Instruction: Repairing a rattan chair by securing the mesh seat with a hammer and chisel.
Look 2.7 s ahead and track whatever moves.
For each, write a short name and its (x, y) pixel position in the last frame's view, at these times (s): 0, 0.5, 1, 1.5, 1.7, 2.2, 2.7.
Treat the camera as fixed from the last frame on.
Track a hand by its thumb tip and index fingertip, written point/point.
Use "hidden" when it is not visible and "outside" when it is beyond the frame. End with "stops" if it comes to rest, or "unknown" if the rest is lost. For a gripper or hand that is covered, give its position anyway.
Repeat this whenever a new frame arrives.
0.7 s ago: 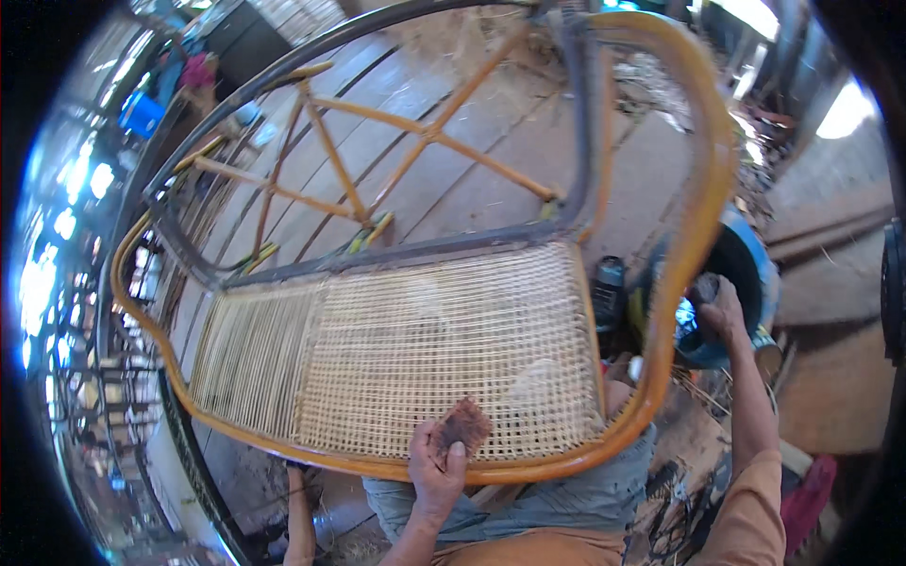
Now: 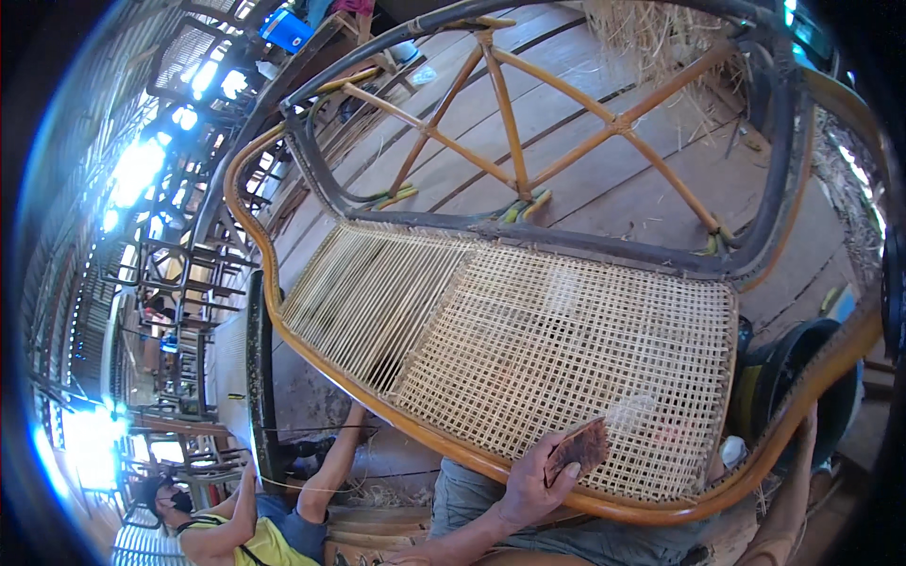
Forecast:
dark gray cloth: (849, 418) hidden (702, 298) (653, 451) (654, 475) (721, 482) (753, 498)
reddish-brown sandpaper piece: (578, 450) (538, 467) (552, 468) (548, 464) (548, 466) (537, 454) (530, 448)
left hand: (577, 464)/(562, 432) (530, 486)/(520, 453) (546, 480)/(535, 451) (546, 476)/(535, 447) (543, 475)/(537, 450) (525, 466)/(518, 431) (517, 454)/(510, 420)

